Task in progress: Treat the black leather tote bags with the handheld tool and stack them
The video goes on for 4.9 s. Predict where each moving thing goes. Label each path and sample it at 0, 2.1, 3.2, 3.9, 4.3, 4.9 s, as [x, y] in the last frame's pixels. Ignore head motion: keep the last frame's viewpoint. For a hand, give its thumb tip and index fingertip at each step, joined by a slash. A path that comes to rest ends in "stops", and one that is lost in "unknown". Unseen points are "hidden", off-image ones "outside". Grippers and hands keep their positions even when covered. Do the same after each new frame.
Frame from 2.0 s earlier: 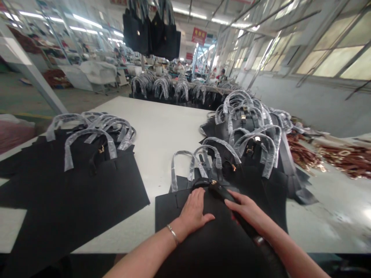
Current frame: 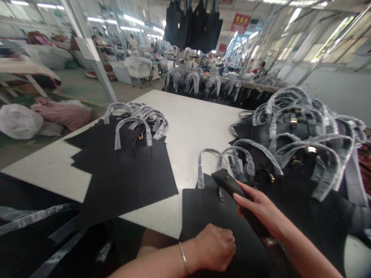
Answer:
black handheld tool: [241, 201] [282, 231] [273, 240] [314, 244] [281, 232] [267, 223]
right hand: [232, 196]/[229, 183] [285, 245]/[278, 224] [274, 243]/[264, 224] [315, 245]/[307, 228] [284, 236]/[275, 216] [269, 221]/[258, 205]

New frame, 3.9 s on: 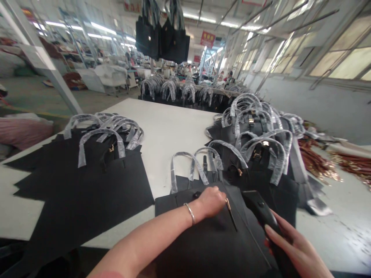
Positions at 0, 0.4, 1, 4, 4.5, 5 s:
black handheld tool: [267, 222] [243, 219] [231, 214] hidden hidden [127, 223]
black tote panel with gold clasp: [200, 236] [200, 234] [199, 232] [113, 204] [113, 204] [170, 185]
stack of black tote panels: [84, 181] [84, 181] [84, 181] [84, 181] [113, 175] [116, 175]
right hand: [264, 223]/[264, 211] [243, 222]/[241, 206] [230, 211]/[226, 199] unknown

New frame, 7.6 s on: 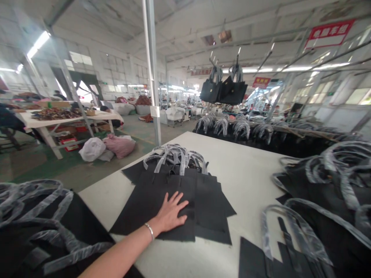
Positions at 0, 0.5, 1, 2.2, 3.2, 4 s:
black tote panel with gold clasp: [154, 207] [153, 192] [160, 187] stops
black tote panel with strap tab: [281, 267] [281, 267] [281, 267] outside outside outside
stack of black tote panels: [177, 197] [176, 193] [172, 185] stops
left hand: [184, 217]/[188, 202] [186, 206]/[186, 195] [214, 221]/[216, 211] outside/[273, 254] outside/[271, 258] outside

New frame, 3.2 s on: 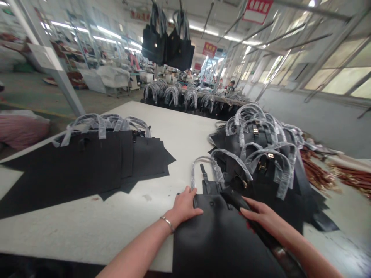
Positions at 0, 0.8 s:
black handheld tool: [249, 215] [216, 221]
black tote panel with strap tab: [213, 239] [188, 249]
left hand: [202, 214]/[197, 191] [190, 223]/[192, 217]
right hand: [238, 208]/[233, 199] [205, 218]/[201, 212]

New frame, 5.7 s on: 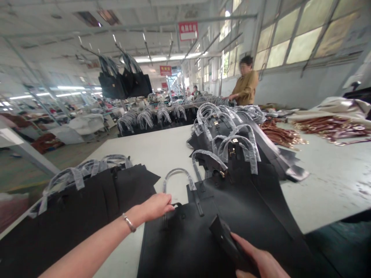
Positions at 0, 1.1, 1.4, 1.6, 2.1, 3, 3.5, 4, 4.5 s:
black handheld tool: [231, 246] [207, 245] [211, 235] [208, 234] [215, 249] [211, 240] [185, 235] [197, 223] [249, 218]
black tote panel with gold clasp: [180, 247] [188, 261] [189, 270] [187, 273] [183, 273] [186, 268] [175, 269] [169, 259] [141, 237]
left hand: [174, 206]/[169, 207] [184, 225]/[190, 231] [185, 226]/[193, 233] [191, 232]/[195, 237] [196, 237]/[197, 234] [158, 228]/[151, 225] [169, 223]/[173, 223] [160, 221]/[165, 213] [165, 178]/[166, 171]
right hand: [240, 271]/[229, 233] [211, 263]/[200, 230] [211, 251]/[205, 224] [212, 249]/[207, 223] [219, 267]/[212, 237] [212, 253]/[210, 227] [186, 248]/[183, 222] [194, 230]/[191, 206] [254, 226]/[246, 205]

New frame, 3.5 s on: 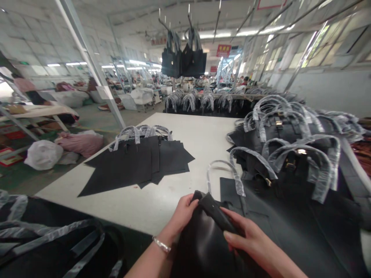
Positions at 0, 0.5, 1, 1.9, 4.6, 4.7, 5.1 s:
black handheld tool: [219, 219] [238, 215] [302, 243] [274, 237] [219, 212] [221, 207] [213, 211]
black tote panel with gold clasp: [203, 239] [204, 229] [193, 200] [227, 242] [215, 237] stops
left hand: [201, 200]/[204, 202] [200, 196]/[202, 191] [221, 161]/[219, 154] [221, 229]/[226, 218] unknown
right hand: [222, 230]/[216, 207] [236, 220]/[230, 197] [312, 256]/[299, 228] [260, 224]/[255, 214] [206, 207]/[203, 197] [211, 201]/[209, 190] [203, 210]/[198, 203]

